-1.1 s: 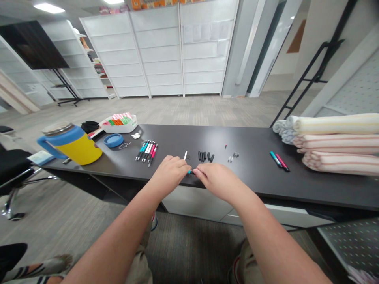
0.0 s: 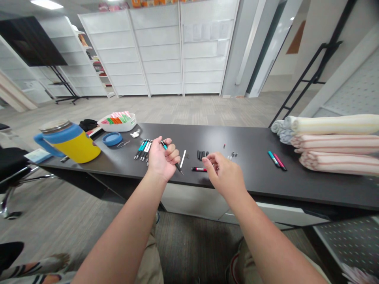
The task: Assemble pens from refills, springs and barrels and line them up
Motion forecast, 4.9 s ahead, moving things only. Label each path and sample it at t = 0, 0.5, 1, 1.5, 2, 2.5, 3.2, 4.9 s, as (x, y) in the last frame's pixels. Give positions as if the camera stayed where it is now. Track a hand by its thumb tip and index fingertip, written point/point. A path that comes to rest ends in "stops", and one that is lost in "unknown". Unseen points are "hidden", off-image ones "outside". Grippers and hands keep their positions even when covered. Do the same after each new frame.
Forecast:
red pen: (202, 170) (202, 170) (202, 170) (204, 169) (203, 167) (202, 166) (201, 164) (176, 142)
black pen grip section: (178, 167) (177, 164) (168, 162) (160, 161) stops
left hand: (165, 138)/(167, 144) (168, 138)/(171, 140) (173, 149)/(171, 140) (202, 169)/(202, 161) (202, 168)/(202, 167) (202, 167)/(203, 166) (202, 167)/(202, 164) (180, 143)/(180, 144)
right hand: (204, 160)/(207, 162) (220, 157)/(221, 162) (209, 173)/(210, 169) (208, 170)/(209, 170) (211, 172)/(211, 165) (216, 166)/(216, 169) (210, 161)/(209, 162) (178, 183)/(181, 187)

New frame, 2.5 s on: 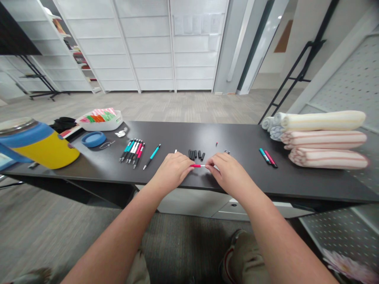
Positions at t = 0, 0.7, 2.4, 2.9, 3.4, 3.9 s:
red pen: (194, 166) (193, 164) (163, 142) (163, 145) (164, 145) (172, 150)
left hand: (193, 168)/(195, 167) (193, 168)/(193, 165) (169, 144)/(169, 144) (169, 149)/(170, 149) (170, 149)/(171, 149) (176, 154)/(178, 152)
right hand: (208, 166)/(208, 169) (201, 162)/(201, 162) (162, 194)/(167, 197) (180, 160)/(182, 154) (183, 162)/(185, 162) (192, 152)/(193, 153)

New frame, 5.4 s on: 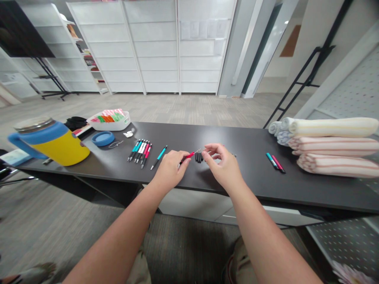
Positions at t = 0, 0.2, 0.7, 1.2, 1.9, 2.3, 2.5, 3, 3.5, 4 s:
red pen: (186, 157) (184, 151) (182, 150) (182, 151) (183, 155) (185, 157) (186, 159) stops
black pen front tube: hidden hidden (194, 159) (189, 159) (203, 152) (198, 156) (198, 159) stops
left hand: (189, 160)/(191, 158) (185, 156)/(187, 154) (184, 154)/(185, 153) (183, 155)/(184, 153) (183, 159)/(185, 156) (184, 160)/(186, 158) (186, 162)/(187, 160) stops
right hand: (204, 154)/(205, 148) (202, 158)/(201, 152) (193, 165)/(194, 158) (193, 160)/(193, 161) (207, 155)/(203, 152) (202, 159)/(198, 157) (200, 161)/(197, 159) (195, 164)/(195, 161) stops

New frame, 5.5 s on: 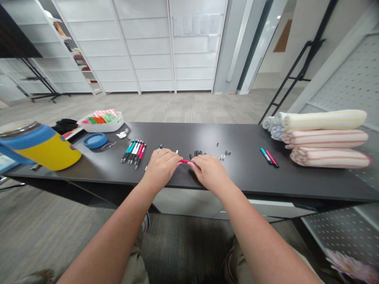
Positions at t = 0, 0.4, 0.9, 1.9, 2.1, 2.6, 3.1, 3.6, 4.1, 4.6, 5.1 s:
black pen front tube: hidden (189, 153) (189, 153) (191, 155) (192, 156) (191, 155) (191, 154) (192, 155) (190, 153) (190, 154) (195, 163)
black rubber grip sleeve: hidden (204, 157) (206, 158) (203, 151) (202, 152) (198, 152) (194, 154) (193, 154) (191, 153) (190, 155) (195, 163)
right hand: (189, 164)/(193, 168) (211, 154)/(207, 148) (203, 159)/(206, 156) (199, 154)/(206, 149) (199, 155)/(206, 150) (197, 156)/(200, 150) (192, 160)/(195, 151) (199, 154)/(197, 151) (198, 158)/(194, 150) (197, 160)/(193, 153) (199, 166)/(197, 162)

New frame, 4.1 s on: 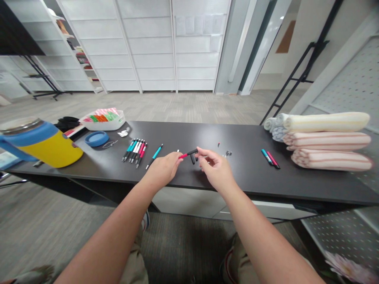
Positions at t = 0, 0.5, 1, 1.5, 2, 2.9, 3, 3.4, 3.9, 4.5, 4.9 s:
red pen: (182, 157) (182, 157) (187, 162) (187, 165) (188, 166) (185, 159) (185, 160) (184, 158) (176, 152) (168, 148) (163, 149)
black pen front tube: (191, 152) (191, 154) (196, 162) (196, 166) (197, 167) (194, 166) (194, 166) (192, 166) (184, 157) (174, 154) (164, 153)
black rubber grip sleeve: (192, 152) (191, 154) (196, 162) (196, 166) (197, 167) (194, 166) (194, 166) (192, 166) (184, 157) (174, 154) (164, 153)
left hand: (180, 161)/(181, 157) (180, 161)/(181, 159) (184, 165)/(185, 163) (185, 168)/(186, 166) (185, 169)/(187, 167) (182, 158)/(178, 152) (183, 158)/(180, 153) (181, 153)/(179, 149) (171, 145)/(170, 144) (164, 143)/(165, 142) (163, 145)/(162, 139)
right hand: (199, 157)/(195, 149) (198, 160)/(194, 153) (200, 165)/(198, 162) (195, 169)/(194, 166) (193, 170)/(191, 167) (190, 168)/(190, 165) (189, 169)/(190, 166) (188, 170)/(189, 165) (234, 154)/(232, 147) (231, 155)/(231, 155) (230, 147)/(229, 144)

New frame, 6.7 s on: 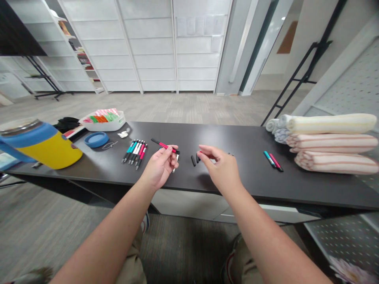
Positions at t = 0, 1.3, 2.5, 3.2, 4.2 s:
red pen: (165, 146) (172, 150) (171, 149) (183, 157) (192, 160)
black pen front tube: (176, 151) (183, 155) (183, 155) hidden hidden
black rubber grip sleeve: (176, 151) (183, 155) (183, 155) hidden hidden
small metal pen tip: (198, 151) (188, 157) (188, 158) hidden hidden
left hand: (173, 148)/(177, 148) (182, 154)/(177, 151) (182, 154)/(177, 150) (190, 163)/(189, 160) (194, 167)/(193, 167)
right hand: (200, 154)/(198, 150) (187, 160)/(190, 158) (188, 161)/(187, 162) (191, 168)/(190, 169) (234, 156)/(235, 157)

